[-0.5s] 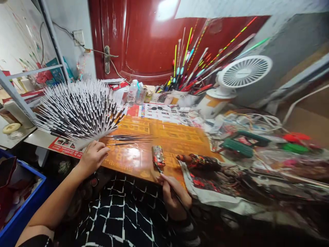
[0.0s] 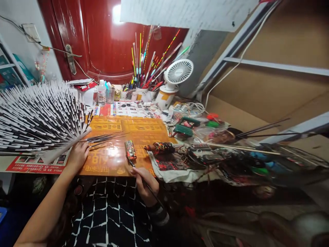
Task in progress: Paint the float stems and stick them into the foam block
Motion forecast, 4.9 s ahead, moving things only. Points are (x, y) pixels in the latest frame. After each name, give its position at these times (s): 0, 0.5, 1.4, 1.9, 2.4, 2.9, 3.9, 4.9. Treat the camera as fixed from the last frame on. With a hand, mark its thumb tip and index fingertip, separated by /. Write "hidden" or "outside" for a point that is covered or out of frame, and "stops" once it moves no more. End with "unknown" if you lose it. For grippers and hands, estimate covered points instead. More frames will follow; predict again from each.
thin dark paintbrush: (146, 184) (143, 165) (141, 160) (111, 176) (111, 177) (111, 177) (134, 178) (135, 179)
thin black float stem: (100, 144) (113, 149) stops
left hand: (89, 148)/(89, 149) (97, 150)/(99, 150) (100, 150)/(101, 150) stops
right hand: (137, 175)/(132, 169) (139, 161)/(138, 150) (138, 161)/(139, 150) (109, 175)/(106, 168) (109, 174)/(105, 167) (109, 174)/(105, 167) (130, 171)/(129, 164) (130, 170)/(130, 163)

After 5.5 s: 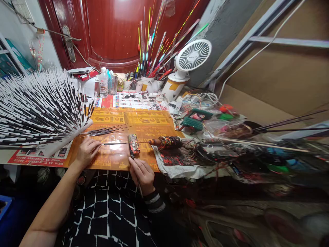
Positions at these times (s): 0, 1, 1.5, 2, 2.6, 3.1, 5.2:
thin dark paintbrush: (136, 174) (137, 174) (138, 174) (135, 177) (134, 174) (135, 178) (137, 166)
thin black float stem: (116, 143) (117, 144) (98, 150) hidden hidden hidden hidden
left hand: (100, 145)/(102, 145) (100, 145)/(101, 145) (76, 155)/(80, 153) outside/(6, 168) outside/(15, 151) (3, 160)/(12, 150) unknown
right hand: (132, 165)/(130, 158) (132, 164)/(132, 157) (133, 170)/(131, 166) (132, 171)/(130, 167) (132, 170)/(130, 168) (131, 169)/(129, 165) (134, 166)/(133, 157)

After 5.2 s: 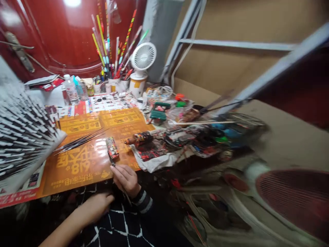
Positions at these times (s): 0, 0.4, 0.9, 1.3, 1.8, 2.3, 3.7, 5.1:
thin dark paintbrush: (118, 175) (119, 182) (126, 185) (128, 180) (122, 163) (121, 159) (94, 190) (95, 191)
thin black float stem: hidden hidden (83, 152) (83, 151) (93, 155) (92, 153) (94, 159) (94, 159)
right hand: (116, 175)/(112, 167) (116, 177)/(112, 172) (120, 176)/(116, 171) (122, 171)/(119, 164) (119, 162)/(118, 150) (118, 159)/(118, 146) (92, 187)/(85, 181) (94, 187)/(85, 182)

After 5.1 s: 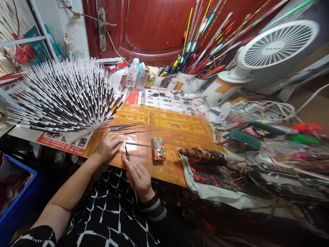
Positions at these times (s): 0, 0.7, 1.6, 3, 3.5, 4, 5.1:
thin dark paintbrush: (131, 172) (159, 179) (159, 177) hidden hidden (162, 178) outside
left hand: (122, 143)/(124, 143) (122, 141)/(123, 141) (122, 141)/(122, 141) (21, 142)/(28, 141) (36, 132)/(40, 133) (33, 154)/(38, 152) (122, 135)/(120, 134)
right hand: (128, 169)/(127, 161) (153, 170)/(156, 164) (154, 168)/(157, 161) unknown

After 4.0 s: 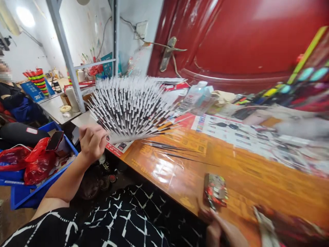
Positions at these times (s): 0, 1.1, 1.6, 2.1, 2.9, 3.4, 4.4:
thin dark paintbrush: (217, 218) hidden hidden hidden hidden hidden (210, 214)
thin black float stem: (181, 158) (173, 148) (171, 145) (177, 145) (178, 154) (174, 158) (184, 164)
left hand: (103, 133)/(107, 133) (167, 150)/(164, 148) (166, 148)/(162, 147) (171, 149)/(169, 144) (169, 151)/(174, 150) (164, 152)/(166, 151) (166, 154)/(170, 155)

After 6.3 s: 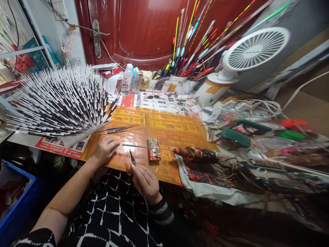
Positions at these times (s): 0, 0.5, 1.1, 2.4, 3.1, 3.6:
thin dark paintbrush: (139, 178) (156, 180) (154, 177) hidden (164, 184) (165, 189)
left hand: (119, 145)/(120, 145) (118, 144)/(120, 143) (118, 144)/(120, 143) (36, 149)/(46, 144) (74, 159)/(82, 155) unknown
right hand: (134, 172)/(133, 165) (149, 170)/(151, 164) (150, 169)/(153, 162) unknown

